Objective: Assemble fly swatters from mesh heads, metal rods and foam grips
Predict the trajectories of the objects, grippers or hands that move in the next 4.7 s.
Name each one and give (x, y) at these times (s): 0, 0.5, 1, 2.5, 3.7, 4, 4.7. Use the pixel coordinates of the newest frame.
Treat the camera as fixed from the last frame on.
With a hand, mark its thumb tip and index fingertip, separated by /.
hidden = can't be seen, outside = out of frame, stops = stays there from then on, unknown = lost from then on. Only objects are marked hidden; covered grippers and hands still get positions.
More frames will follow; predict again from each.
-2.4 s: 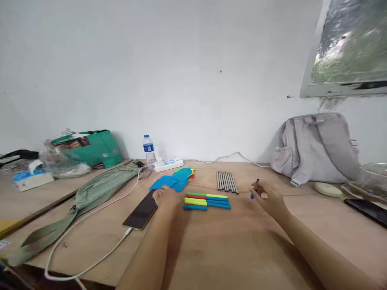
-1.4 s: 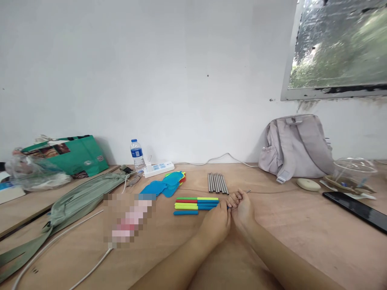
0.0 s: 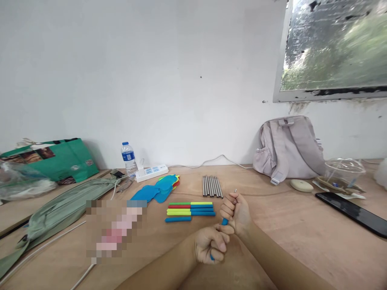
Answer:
blue foam grip: (220, 238) (236, 225) (234, 225) (229, 205) (201, 179) (205, 178) (224, 206)
telescopic metal rod: (232, 205) (245, 210) (242, 207) (234, 190) (218, 168) (222, 179) (228, 189)
left hand: (224, 253)/(217, 233) (240, 220)/(243, 225) (247, 243)/(237, 228) (239, 219)/(231, 206) (208, 178)/(208, 181) (213, 178)/(215, 179) (227, 200)/(218, 203)
right hand: (229, 194)/(235, 204) (242, 195)/(249, 208) (241, 194)/(247, 206) (228, 176)/(239, 182) (225, 174)/(222, 168) (216, 186)/(214, 186) (217, 192)/(225, 196)

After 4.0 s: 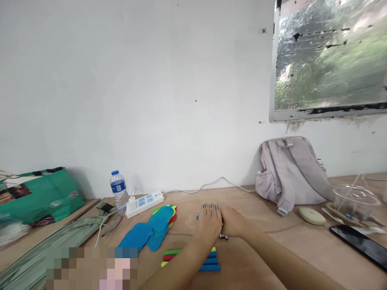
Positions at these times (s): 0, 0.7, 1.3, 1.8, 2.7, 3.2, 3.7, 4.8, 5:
blue foam grip: (207, 217) (234, 271) (236, 277) (232, 255) (219, 229) (221, 255) (205, 283) (213, 278) (211, 276)
telescopic metal rod: (226, 217) (236, 236) (237, 251) (241, 239) (233, 216) (236, 218) (270, 214) (225, 221) (225, 221)
left hand: (216, 219)/(219, 218) (237, 261)/(226, 266) (241, 289)/(238, 279) (238, 265)/(239, 246) (221, 233)/(224, 224) (239, 260)/(227, 247) outside (209, 279)/(218, 276) (207, 277)/(214, 277)
right hand: (220, 227)/(218, 227) (223, 242)/(233, 246) (228, 251)/(234, 258) (230, 240)/(229, 242) (225, 223)/(225, 225) (224, 227)/(230, 231) (259, 209)/(265, 216) (236, 234)/(226, 221) (239, 250)/(227, 237)

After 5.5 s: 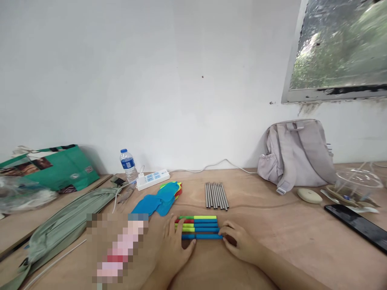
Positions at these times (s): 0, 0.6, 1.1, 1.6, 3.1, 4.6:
telescopic metal rod: (225, 195) (225, 195) (225, 195) (226, 195) (222, 181) (205, 189)
blue mesh swatter head: (167, 193) (167, 193) (167, 193) (168, 191) (187, 184) hidden
left hand: (189, 238)/(186, 220) (183, 239)/(185, 216) (186, 240)/(191, 225) (172, 203)/(170, 190) (183, 173)/(180, 173) unknown
right hand: (227, 239)/(218, 238) (219, 239)/(213, 236) (234, 219)/(229, 218) (231, 203)/(226, 203) (225, 186)/(220, 183) (217, 200)/(214, 198)

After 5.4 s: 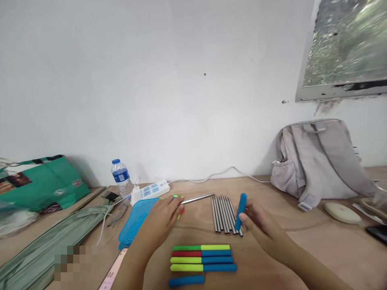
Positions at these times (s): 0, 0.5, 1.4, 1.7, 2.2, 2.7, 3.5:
blue foam grip: (241, 212) (254, 203) (246, 217) (246, 214) (273, 217) (268, 213) (276, 216)
telescopic metal rod: (195, 200) (213, 208) (220, 218) (220, 217) (236, 224) (240, 225) (241, 231)
blue mesh swatter head: (141, 220) (146, 221) (160, 227) (164, 227) (191, 228) (191, 236) (194, 239)
left hand: (182, 207)/(185, 202) (193, 214)/(196, 212) (209, 222)/(211, 220) (212, 224)/(216, 214) (224, 227)/(227, 226) (226, 233)/(226, 237) (231, 239)/(232, 241)
right hand: (240, 217)/(235, 216) (253, 208)/(256, 204) (246, 220)/(239, 218) (243, 219)/(239, 220) (241, 223)/(241, 225) (258, 215)/(260, 218) (247, 232)/(247, 235)

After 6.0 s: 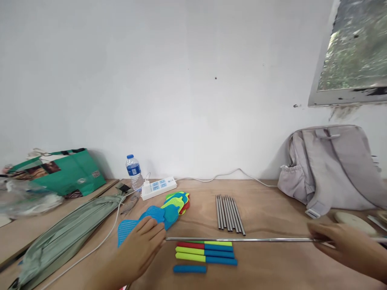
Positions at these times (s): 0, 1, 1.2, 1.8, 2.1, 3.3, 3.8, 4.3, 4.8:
blue foam grip: hidden hidden hidden hidden outside hidden hidden (339, 248) (297, 251)
telescopic metal rod: (260, 240) (269, 234) (270, 240) (291, 240) (266, 230) hidden (257, 234) (241, 236) (250, 244)
blue mesh swatter head: (134, 235) (151, 229) (153, 230) (160, 234) (121, 229) hidden (122, 218) (146, 226) (195, 238)
left hand: (159, 240)/(163, 245) (183, 239)/(193, 233) (188, 240)/(196, 234) (214, 246)/(214, 239) (185, 240)/(179, 234) (156, 220)/(159, 198) (135, 194)/(135, 201) (158, 216)/(152, 213) (194, 225)/(185, 220)
right hand: (305, 244)/(314, 251) (230, 238)/(222, 234) (232, 242)/(221, 240) (218, 241)/(216, 242) (248, 233)/(246, 234) unknown

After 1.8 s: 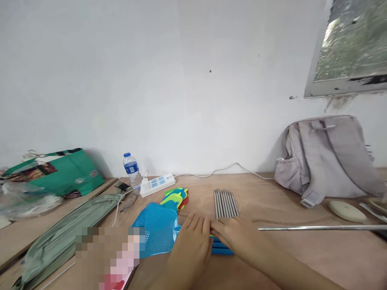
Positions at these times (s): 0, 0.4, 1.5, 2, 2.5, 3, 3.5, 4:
blue foam grip: hidden (382, 217) hidden hidden (331, 234) (291, 239) (299, 239) (316, 235)
telescopic metal rod: (284, 229) (261, 221) hidden (253, 225) (237, 227) (247, 234) (265, 233) (281, 211)
blue mesh swatter head: (157, 230) (119, 227) hidden (120, 215) (144, 222) (193, 232) (220, 227) (252, 191)
left hand: (211, 238)/(212, 231) (183, 234)/(177, 228) (153, 216)/(156, 195) (132, 192)/(133, 199) (156, 212)/(150, 210) (191, 219)/(183, 215) (226, 218)/(218, 215) (183, 187)/(178, 184)
right hand: (215, 234)/(214, 234) (244, 225)/(242, 226) unknown

